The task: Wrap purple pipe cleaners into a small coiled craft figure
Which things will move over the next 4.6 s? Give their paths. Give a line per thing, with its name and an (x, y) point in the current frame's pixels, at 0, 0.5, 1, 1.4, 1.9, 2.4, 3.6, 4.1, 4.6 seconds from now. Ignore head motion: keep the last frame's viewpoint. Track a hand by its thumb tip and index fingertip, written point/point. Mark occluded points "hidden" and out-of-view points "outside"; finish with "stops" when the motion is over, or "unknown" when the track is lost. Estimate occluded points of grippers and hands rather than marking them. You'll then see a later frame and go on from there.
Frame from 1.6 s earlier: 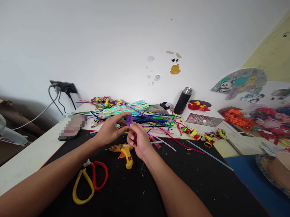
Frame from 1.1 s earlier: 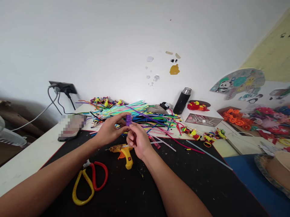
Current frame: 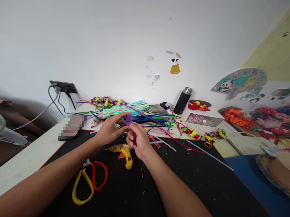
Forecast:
purple pipe cleaner coil: (129, 120) (129, 121) (129, 120) (129, 120) (129, 120) (129, 120) (129, 121) (124, 126) (125, 122)
left hand: (128, 126)/(132, 115) (129, 126)/(132, 115) (129, 126)/(132, 116) (129, 126)/(132, 115) (129, 125)/(132, 114) (130, 126)/(132, 114) (131, 126)/(132, 115) (126, 118)/(129, 122) (125, 116)/(126, 121)
right hand: (130, 123)/(132, 127) (130, 123)/(132, 127) (130, 124)/(131, 127) (129, 123)/(131, 128) (129, 123)/(132, 127) (130, 123)/(132, 127) (132, 118)/(131, 130) (124, 124)/(128, 131) (125, 124)/(126, 131)

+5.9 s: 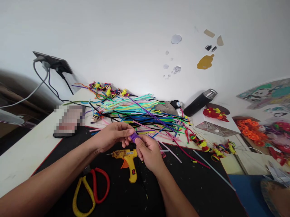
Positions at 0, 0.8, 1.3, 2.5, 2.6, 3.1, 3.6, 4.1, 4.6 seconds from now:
purple pipe cleaner coil: (134, 137) (134, 137) (134, 133) (139, 130) (139, 130) (137, 131) (138, 131) (141, 137) (140, 136)
left hand: (137, 131)/(134, 136) (136, 130)/(133, 136) (135, 124)/(133, 135) (137, 138)/(140, 125) (137, 138)/(140, 125) (138, 138)/(140, 125) (139, 138)/(141, 125) (141, 144)/(144, 129) (140, 142)/(143, 130)
right hand: (136, 137)/(130, 142) (136, 136)/(130, 142) (137, 134)/(134, 141) (139, 133)/(137, 141) (139, 133)/(137, 142) (141, 133)/(138, 143) (141, 133)/(140, 143) (145, 131)/(135, 140) (144, 131)/(135, 139)

